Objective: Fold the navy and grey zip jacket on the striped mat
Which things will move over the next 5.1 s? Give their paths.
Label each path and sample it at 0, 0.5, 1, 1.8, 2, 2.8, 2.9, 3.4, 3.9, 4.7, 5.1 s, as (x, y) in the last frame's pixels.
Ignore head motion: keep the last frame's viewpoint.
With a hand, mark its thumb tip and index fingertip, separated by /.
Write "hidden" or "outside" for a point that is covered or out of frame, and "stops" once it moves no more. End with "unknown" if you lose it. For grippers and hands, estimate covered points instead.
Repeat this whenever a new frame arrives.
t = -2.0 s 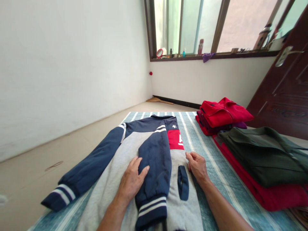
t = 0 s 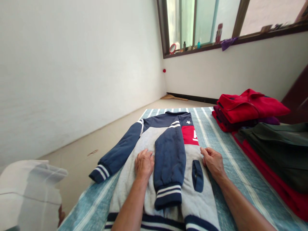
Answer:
left hand: (151, 157)/(152, 153) (152, 154)/(152, 155) (151, 152)/(152, 154) (148, 151)/(150, 154) (143, 147)/(145, 153) (156, 161)/(156, 154) (157, 162)/(156, 155) (155, 165)/(153, 160) (152, 171)/(155, 166) (151, 178)/(154, 170) (151, 177)/(152, 167)

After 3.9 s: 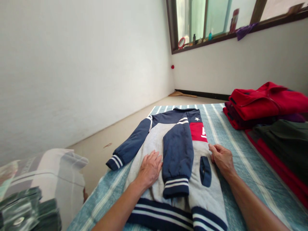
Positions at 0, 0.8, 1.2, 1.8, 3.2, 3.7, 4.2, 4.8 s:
left hand: (160, 163)/(163, 158) (159, 169)/(162, 162) (159, 168)/(160, 160) (159, 167)/(160, 161) (149, 175)/(151, 170) (152, 176)/(153, 168) (152, 178)/(152, 172) (152, 177)/(151, 170)

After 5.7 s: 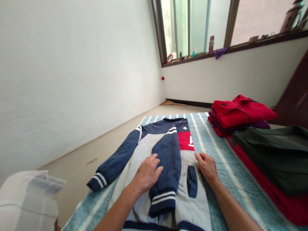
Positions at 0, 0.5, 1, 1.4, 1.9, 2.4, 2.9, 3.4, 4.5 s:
navy and grey zip jacket: (153, 166) (153, 162) (153, 153) (153, 151) (153, 150) (154, 147) stops
left hand: (160, 167)/(160, 163) (176, 140)/(175, 135) (179, 138)/(176, 133) (177, 136)/(176, 132) (169, 136)/(172, 130) (169, 135)/(171, 130) (168, 134)/(171, 130) (169, 135)/(171, 130) (172, 134)/(172, 137)
right hand: (195, 153)/(198, 163) (194, 153)/(197, 163) (194, 154)/(197, 165) (194, 155)/(197, 166) (175, 137)/(176, 140) (174, 136)/(174, 136) stops

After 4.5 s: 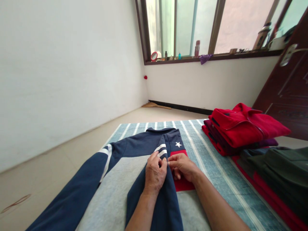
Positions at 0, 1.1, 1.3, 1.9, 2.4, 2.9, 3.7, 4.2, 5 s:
right hand: (165, 165)/(167, 167) (169, 168)/(168, 168) (168, 168)/(167, 167) (169, 169)/(169, 166) (168, 169)/(166, 167) (168, 167)/(168, 160) (167, 164)/(165, 164) (166, 165)/(167, 170) (171, 165)/(170, 168)

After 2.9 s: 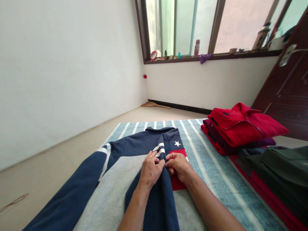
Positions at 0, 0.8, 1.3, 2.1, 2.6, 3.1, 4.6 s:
right hand: (167, 166)/(167, 159) (166, 164)/(164, 163) (165, 165)/(166, 169) (170, 164)/(169, 167) (168, 165)/(168, 168) (167, 166)/(168, 166) (166, 166)/(165, 167)

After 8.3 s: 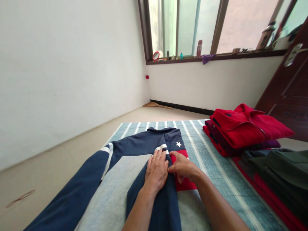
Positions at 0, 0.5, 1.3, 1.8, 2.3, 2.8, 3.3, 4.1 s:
right hand: (170, 171)/(168, 155) (171, 174)/(168, 155) (173, 173)/(169, 151) (173, 160)/(168, 151) unknown

